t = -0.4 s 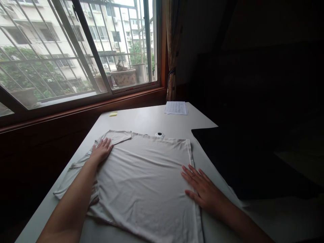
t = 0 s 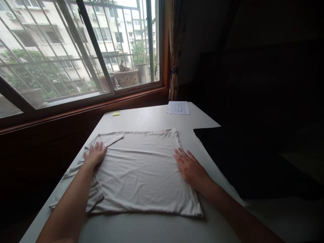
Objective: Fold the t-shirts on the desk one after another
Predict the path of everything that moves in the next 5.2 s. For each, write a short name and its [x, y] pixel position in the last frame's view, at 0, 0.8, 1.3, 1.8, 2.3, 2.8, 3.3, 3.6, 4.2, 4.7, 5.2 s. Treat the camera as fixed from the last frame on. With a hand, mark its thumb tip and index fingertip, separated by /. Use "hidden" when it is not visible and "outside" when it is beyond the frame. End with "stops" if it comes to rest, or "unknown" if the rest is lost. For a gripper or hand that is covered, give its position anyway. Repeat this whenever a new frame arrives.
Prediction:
white t-shirt: [138, 169] [139, 170] [140, 170] [141, 169] [140, 173] [140, 173] [141, 174] stops
left hand: [106, 146]/[101, 142] [104, 175]/[106, 163] [100, 183]/[102, 170] [100, 183]/[101, 170] [96, 226]/[102, 219] [95, 225]/[106, 219] [97, 225]/[102, 222] [100, 226]/[105, 221] [109, 225]/[112, 226] [112, 229]/[117, 228] [137, 239]/[147, 216]
right hand: [180, 165]/[172, 156] [180, 184]/[174, 166] [184, 187]/[178, 169] unknown

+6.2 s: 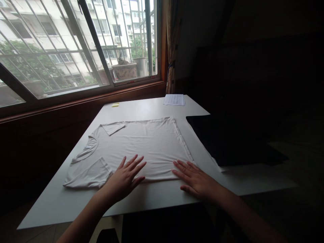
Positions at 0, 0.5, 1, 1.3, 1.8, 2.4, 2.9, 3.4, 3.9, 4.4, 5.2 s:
white t-shirt: [138, 150] [138, 150] [138, 151] [138, 152] [137, 159] [138, 163] stops
left hand: [143, 179]/[148, 163] [135, 157]/[135, 146] [125, 144]/[125, 137] [125, 147]/[124, 140] unknown

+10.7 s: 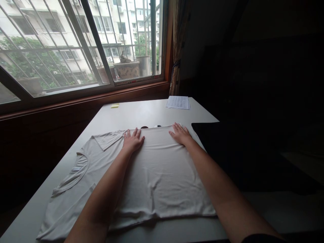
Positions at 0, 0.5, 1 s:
right hand: [170, 131]/[173, 125] [170, 131]/[173, 125] [155, 151]/[156, 140]

